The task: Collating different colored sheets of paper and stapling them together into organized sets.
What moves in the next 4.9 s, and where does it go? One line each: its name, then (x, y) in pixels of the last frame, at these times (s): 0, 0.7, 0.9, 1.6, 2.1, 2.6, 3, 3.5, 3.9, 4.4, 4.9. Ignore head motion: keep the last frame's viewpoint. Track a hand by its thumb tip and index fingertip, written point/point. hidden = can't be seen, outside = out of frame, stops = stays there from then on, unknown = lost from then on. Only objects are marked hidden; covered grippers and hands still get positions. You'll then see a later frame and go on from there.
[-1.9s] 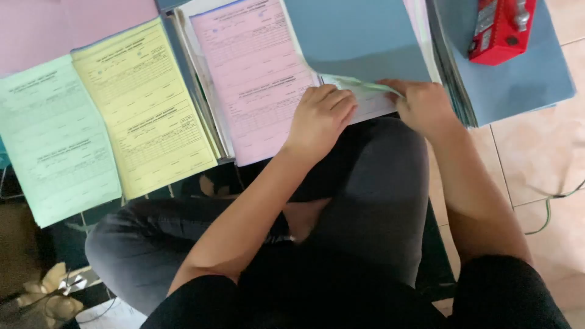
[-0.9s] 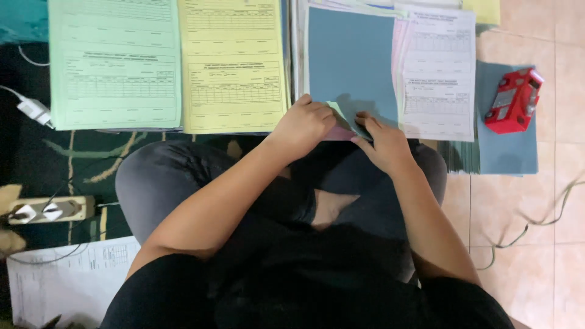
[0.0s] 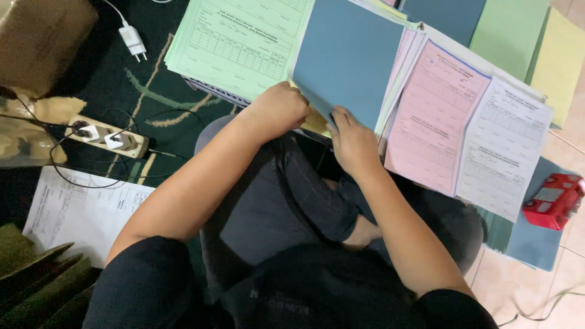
bundle of collated colored sheets with blue cover: (349, 59) outside (265, 8) (271, 13) (267, 15) (265, 16) (329, 26) outside (548, 162) (552, 168) (557, 169)
left hand: (301, 118)/(296, 116) (210, 85)/(205, 60) (208, 83)/(204, 67) (201, 67)/(201, 68) (202, 66)/(200, 68) (208, 62)/(205, 63) (329, 101)/(337, 102) (505, 211)/(503, 209) (483, 214)/(474, 202) (489, 214)/(487, 208) (498, 213)/(486, 209)
right hand: (329, 123)/(332, 112) (294, 25)/(280, 10) (265, 68)/(258, 63) (252, 80)/(257, 64) (248, 84)/(258, 65) (243, 80)/(257, 62) (349, 35)/(354, 44) outside (526, 220)/(519, 205) (521, 218)/(517, 203) (519, 219)/(516, 202)

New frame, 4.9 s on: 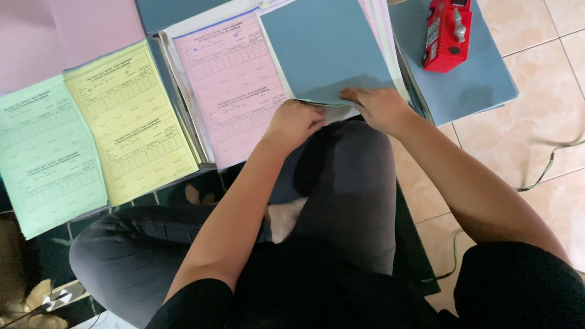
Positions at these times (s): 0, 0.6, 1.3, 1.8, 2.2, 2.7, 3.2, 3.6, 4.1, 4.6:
bundle of collated colored sheets with blue cover: (327, 48) (318, 40) (217, 94) (216, 98) (213, 110) (98, 105) (125, 137) (123, 140) (126, 136) (105, 145)
left hand: (324, 121)/(315, 125) (236, 172)/(224, 159) (234, 158)/(232, 163) (215, 155)/(216, 161) (204, 159)/(205, 170) (168, 199)/(155, 186) (162, 195)/(154, 190) (161, 201)/(153, 193) (164, 196)/(154, 193) (135, 191)/(132, 194)
right hand: (354, 105)/(342, 94) (337, 79)/(333, 63) (259, 149)/(244, 139) (262, 141)/(261, 132) (266, 148)/(267, 130) (158, 137)/(141, 129) (167, 179)/(158, 173) (165, 182)/(166, 169) (171, 180)/(172, 168) (155, 192)/(168, 168)

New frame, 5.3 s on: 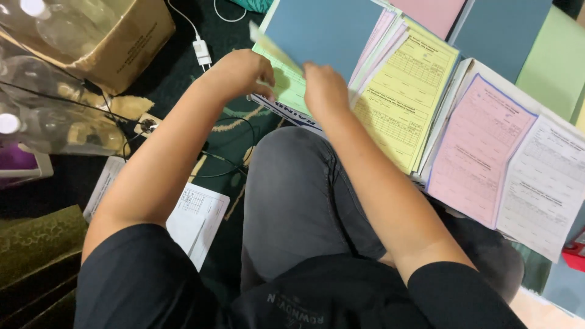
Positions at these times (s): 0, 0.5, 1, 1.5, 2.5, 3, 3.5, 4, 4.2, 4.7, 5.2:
bundle of collated colored sheets with blue cover: (327, 27) (351, 52) outside (549, 216) (484, 162) (482, 165) (488, 166) (497, 124) (406, 99) (399, 108) (417, 99)
left hand: (268, 102)/(270, 82) (356, 97)/(379, 73) (501, 255)/(493, 248) (501, 248)/(497, 253) (426, 212)/(422, 204) (424, 211)/(422, 204) (471, 214)/(468, 214) (334, 168)/(339, 154) (342, 173)/(340, 155) (344, 161)/(339, 156) (329, 114)/(335, 101)
right hand: (315, 82)/(308, 77) (369, 73)/(372, 74) outside (514, 268)/(516, 251) (467, 226)/(465, 209) (465, 219)/(462, 209) (452, 227)/(460, 215) (517, 159)/(516, 156) (402, 153)/(389, 140) (390, 172)/(382, 158) (430, 146)/(448, 121)

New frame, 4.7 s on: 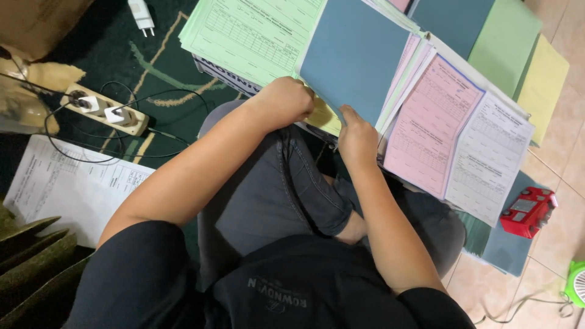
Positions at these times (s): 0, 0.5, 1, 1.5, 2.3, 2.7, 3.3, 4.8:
bundle of collated colored sheets with blue cover: (355, 57) (370, 45) outside outside (504, 174) (531, 185) (471, 135) (447, 20)
left hand: (305, 116)/(300, 111) (279, 62)/(283, 47) (201, 65)/(202, 55) (333, 83)/(341, 79) (449, 222)/(447, 207) (518, 223)/(514, 221) (416, 192)/(410, 189) (241, 84)/(241, 62)
right hand: (349, 124)/(341, 110) (384, 93)/(402, 67) (254, 36)/(248, 36) (327, 33)/(329, 37) (486, 228)/(484, 212) (491, 226)/(497, 212) (450, 193)/(442, 180) (435, 50)/(448, 32)

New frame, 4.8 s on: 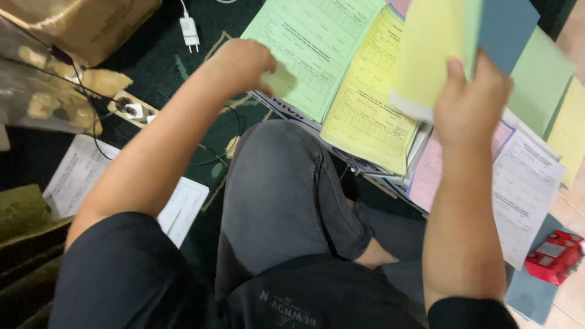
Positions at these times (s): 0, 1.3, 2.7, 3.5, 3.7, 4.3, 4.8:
bundle of collated colored sheets with blue cover: (457, 41) outside (477, 172) (480, 120) (383, 122) (397, 76) (321, 81)
left hand: (266, 93)/(267, 72) (493, 250)/(489, 245) (427, 227)/(418, 221) (327, 176)/(330, 163) (332, 170)/(329, 169) (262, 129)/(267, 109) (259, 131)/(261, 114)
right hand: (446, 67)/(458, 51) outside (458, 230)/(454, 216) (462, 177)/(464, 159) (368, 183)/(369, 166) (418, 97)/(417, 84) (306, 127)/(305, 126)

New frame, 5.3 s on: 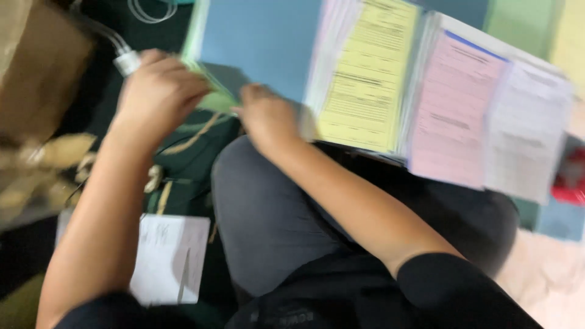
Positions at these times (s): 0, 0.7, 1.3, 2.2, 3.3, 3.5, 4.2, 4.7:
bundle of collated colored sheets with blue cover: (261, 41) outside (541, 146) (542, 152) (462, 120) (465, 123) (440, 33) (354, 65)
left hand: (204, 93)/(207, 85) (511, 203)/(498, 195) (479, 184)/(474, 195) (488, 192)/(479, 195) (410, 182)/(402, 181) (418, 173)/(413, 181) (312, 150)/(304, 132) (318, 105)/(315, 110)
right hand: (241, 106)/(253, 97) outside (514, 201)/(513, 192) (520, 212)/(519, 202) (461, 181)/(452, 170) (453, 183)/(450, 174) (440, 84)/(437, 93) (374, 123)/(390, 99)

